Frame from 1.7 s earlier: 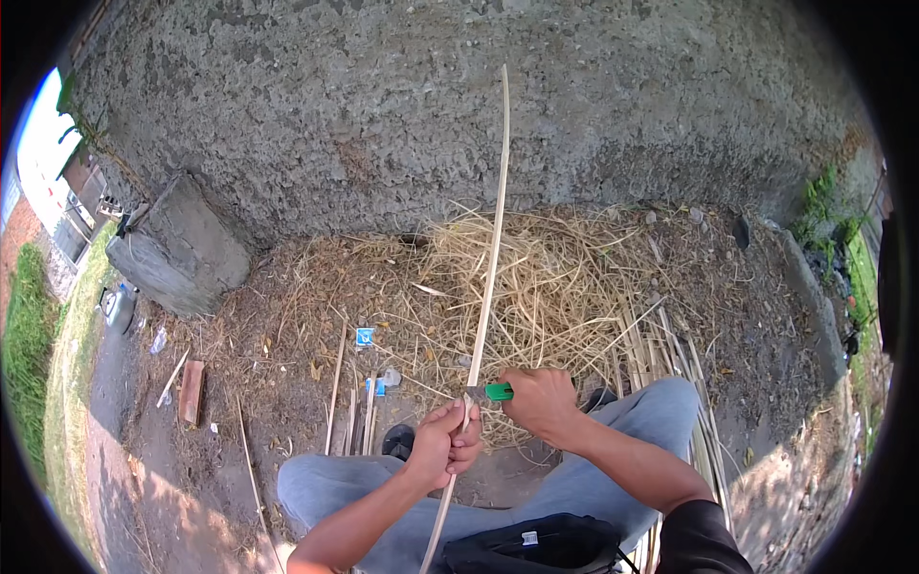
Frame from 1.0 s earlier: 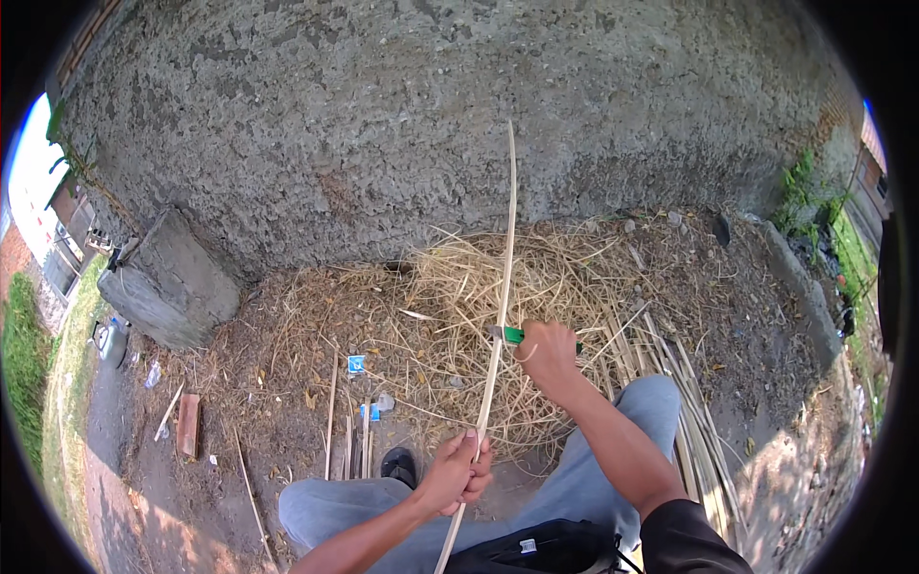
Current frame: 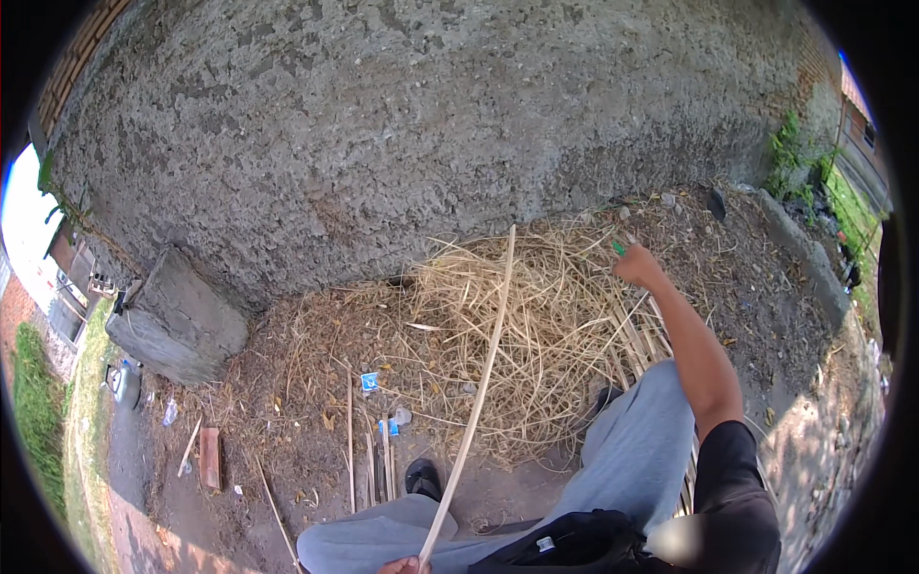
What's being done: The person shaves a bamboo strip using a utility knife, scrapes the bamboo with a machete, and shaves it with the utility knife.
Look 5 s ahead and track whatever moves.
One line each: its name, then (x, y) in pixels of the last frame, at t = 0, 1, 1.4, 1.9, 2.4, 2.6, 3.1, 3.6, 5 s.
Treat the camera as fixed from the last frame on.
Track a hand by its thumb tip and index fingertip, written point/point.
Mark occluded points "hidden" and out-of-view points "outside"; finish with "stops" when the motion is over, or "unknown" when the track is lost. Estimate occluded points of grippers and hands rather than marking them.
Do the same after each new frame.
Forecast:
long bamboo strip: (470, 430) (471, 375) (490, 364) (510, 383) (510, 369) (500, 389) (481, 408) (491, 416) (499, 385)
green utility knife: (622, 250) (502, 430) (512, 415) (537, 344) (555, 250) (555, 244) (529, 267) (534, 271) (528, 329)
left hand: (423, 563)/outside (456, 449)/(478, 465) (477, 442)/(486, 457) (489, 432)/(492, 451) (480, 461)/(474, 474) (461, 497)/(459, 501) (451, 534)/(447, 528) (462, 533)/(461, 537) (487, 417)/(495, 449)
right hand: (619, 261)/(629, 264) (508, 435)/(507, 425) (512, 411)/(525, 407) (536, 351)/(541, 349) (550, 266)/(553, 259) (560, 255)/(561, 254) (533, 276)/(534, 275) (533, 280)/(537, 280) (531, 332)/(533, 325)

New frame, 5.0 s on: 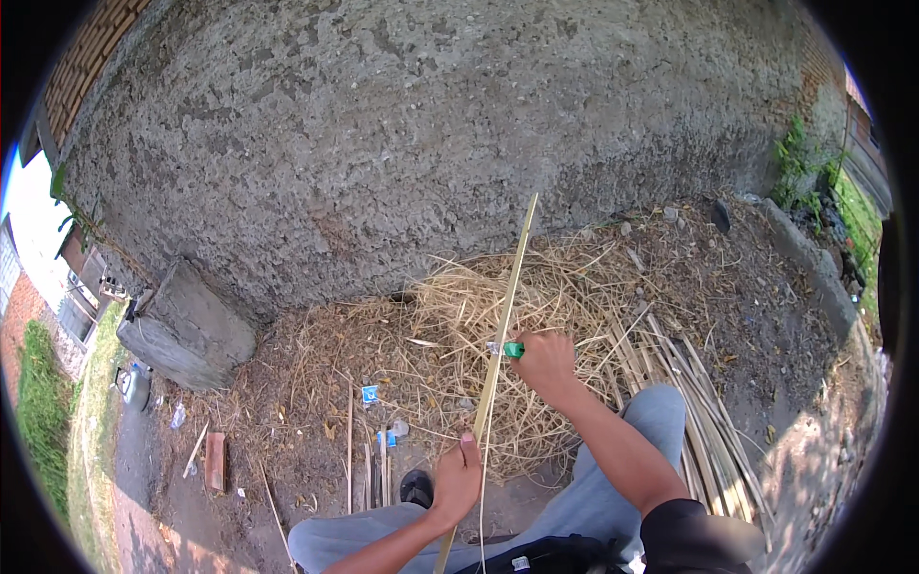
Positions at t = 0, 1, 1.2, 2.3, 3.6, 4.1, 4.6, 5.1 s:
long bamboo strip: (484, 405) (464, 425) (462, 424) (464, 471) (466, 430) (484, 430) (483, 448) (476, 461)
green utility knife: (517, 350) (518, 342) (516, 344) (546, 312) (501, 403) (512, 414) (519, 376) (532, 333)
left hand: (470, 435)/(478, 465) (453, 450)/(452, 476) (447, 457)/(445, 478) (440, 545)/(432, 542) (447, 501)/(450, 522) (465, 508)/(461, 497) (468, 503)/(476, 497) (454, 531)/(459, 534)
right hand: (519, 353)/(522, 347) (520, 352)/(527, 350) (512, 355)/(521, 349) (554, 317)/(555, 316) (498, 406)/(495, 397) (499, 414)/(505, 411) (515, 377)/(525, 377) (537, 343)/(541, 343)

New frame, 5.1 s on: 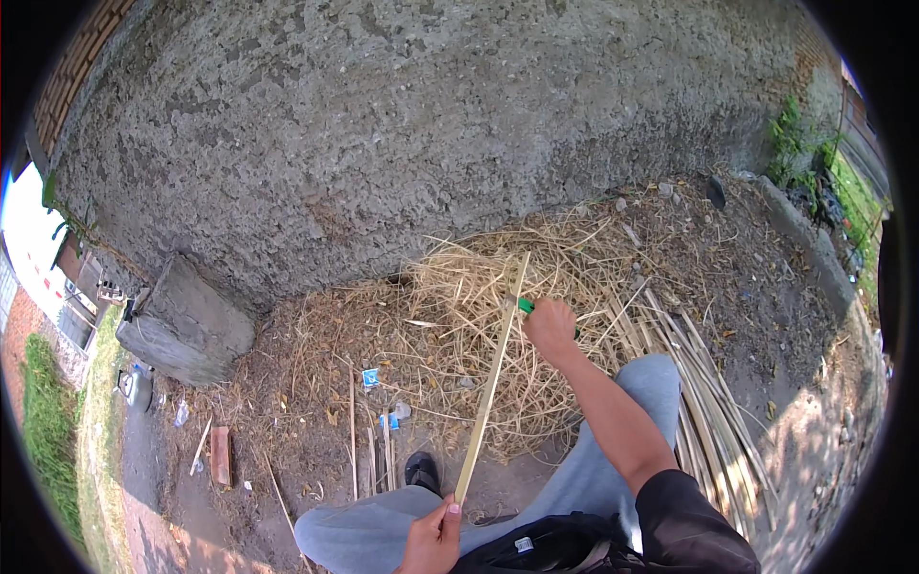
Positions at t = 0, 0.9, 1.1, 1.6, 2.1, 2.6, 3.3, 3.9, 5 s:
long bamboo strip: (477, 438) (404, 472) (421, 465) (446, 416) (464, 387) (450, 379) (478, 379) (455, 366) (474, 371)
green utility knife: (528, 307) (517, 338) (530, 327) (549, 334) (585, 323) (600, 308) (644, 302) (641, 302) (642, 313)
left hand: (458, 509)/(463, 513) (386, 551)/(378, 540) (398, 540)/(390, 525) (424, 481)/(408, 454) (471, 454)/(481, 387) (545, 493)/(540, 502) (389, 423)/(343, 366) (345, 417)/(348, 402) (403, 420)/(390, 403)
right hand: (534, 317)/(538, 318) (504, 357)/(524, 361) (497, 337)/(511, 355) (521, 319)/(514, 332) (568, 291)/(562, 302) (602, 262)/(596, 273) (660, 258)/(649, 265) (649, 259)/(638, 270) (642, 270)/(637, 271)

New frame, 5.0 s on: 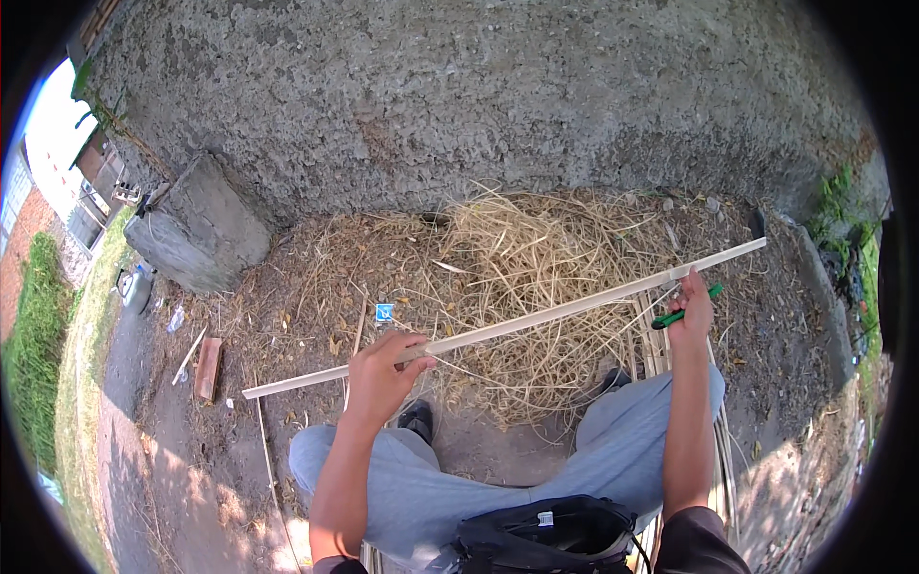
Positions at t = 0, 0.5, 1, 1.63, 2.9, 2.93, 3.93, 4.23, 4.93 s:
long bamboo strip: (517, 324) (515, 323) (531, 317) (527, 322) (510, 300) (512, 299) (532, 319) (540, 319) (573, 298)
green utility knife: (684, 311) (679, 311) (678, 315) (679, 309) (624, 317) (618, 320) (596, 322) (601, 317) (611, 307)
left hand: (434, 362)/(423, 340) (427, 361)/(410, 345) (419, 354)/(407, 338) (414, 350)/(404, 347) (436, 350)/(424, 334) (440, 349)/(428, 334) (457, 359)/(445, 347) (473, 362)/(458, 353) (491, 358)/(473, 329)
right hand: (694, 269)/(687, 269) (687, 269)/(683, 275) (685, 273)/(685, 276) (689, 269)/(686, 277) (607, 297)/(600, 303) (595, 305)/(590, 309) (560, 319)/(561, 320) (561, 312)/(564, 313) (583, 299)/(581, 283)

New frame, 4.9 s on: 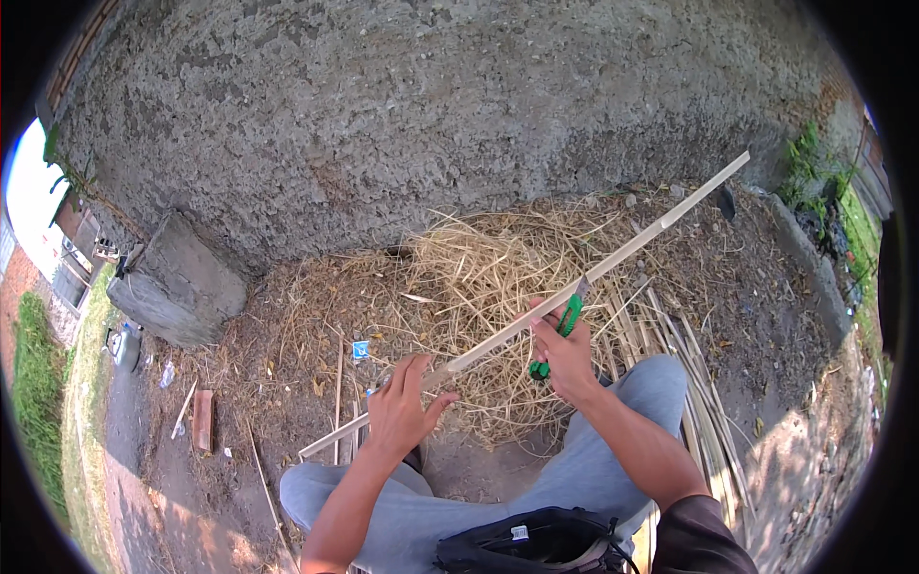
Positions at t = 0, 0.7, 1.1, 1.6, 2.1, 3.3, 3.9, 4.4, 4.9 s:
long bamboo strip: (524, 320) (475, 317) (441, 343) (443, 347) (452, 341) (463, 339) (474, 348) (477, 356) (530, 373)
green utility knife: (566, 323) (529, 340) (511, 349) (476, 380) (483, 384) (484, 386) (486, 383) (502, 352) (576, 279)
left hand: (450, 389)/(428, 364) (432, 415)/(442, 431) (431, 406)/(443, 414) (435, 393)/(450, 395) (436, 409)/(451, 419) (447, 410)/(453, 428) (454, 413)/(462, 431) (456, 423)/(464, 442) (467, 469)/(470, 486)
right hand: (534, 320)/(533, 303) (530, 346)/(533, 330) (510, 357)/(512, 342) (482, 393)/(477, 370) (484, 393)/(480, 374) (483, 396)/(492, 384) (481, 392)/(484, 375) (497, 360)/(502, 344) (551, 285)/(556, 289)

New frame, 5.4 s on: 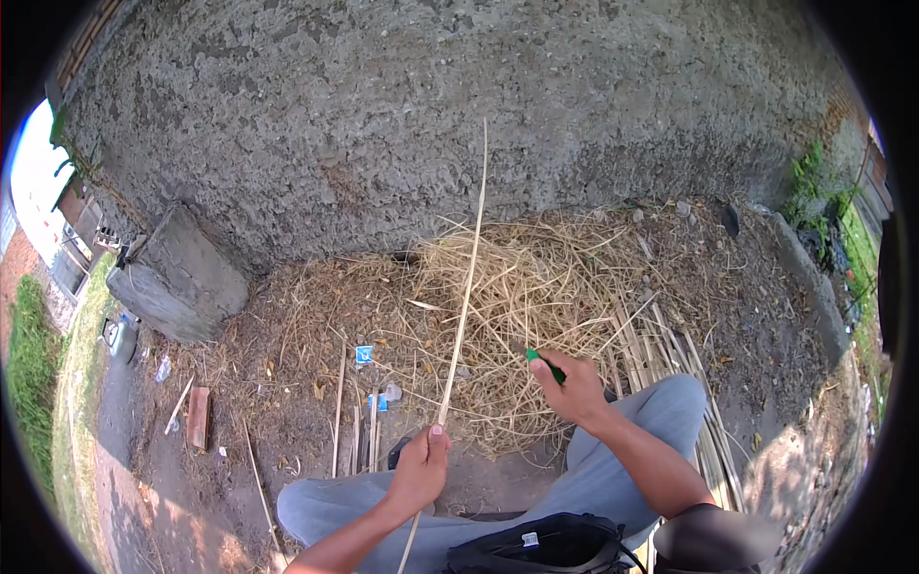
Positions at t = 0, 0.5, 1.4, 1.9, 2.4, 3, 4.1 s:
long bamboo strip: (455, 356) (489, 350) (485, 369) (450, 362) (476, 357) (473, 379) (482, 444)
green utility knife: (541, 362) (497, 409) (509, 367) (526, 376) (486, 405) (498, 363) (599, 297)
left hand: (439, 430)/(445, 450) (484, 444)/(464, 448) (474, 483)/(464, 480) (444, 451)/(439, 451) (450, 444)/(455, 457) (448, 453)/(444, 477) (407, 566)/(403, 573)
right hand: (537, 362)/(538, 354) (494, 417)/(494, 399) (517, 355)/(524, 347) (523, 379)/(522, 366) (485, 410)/(485, 392) (492, 369)/(496, 355) (592, 289)/(591, 306)

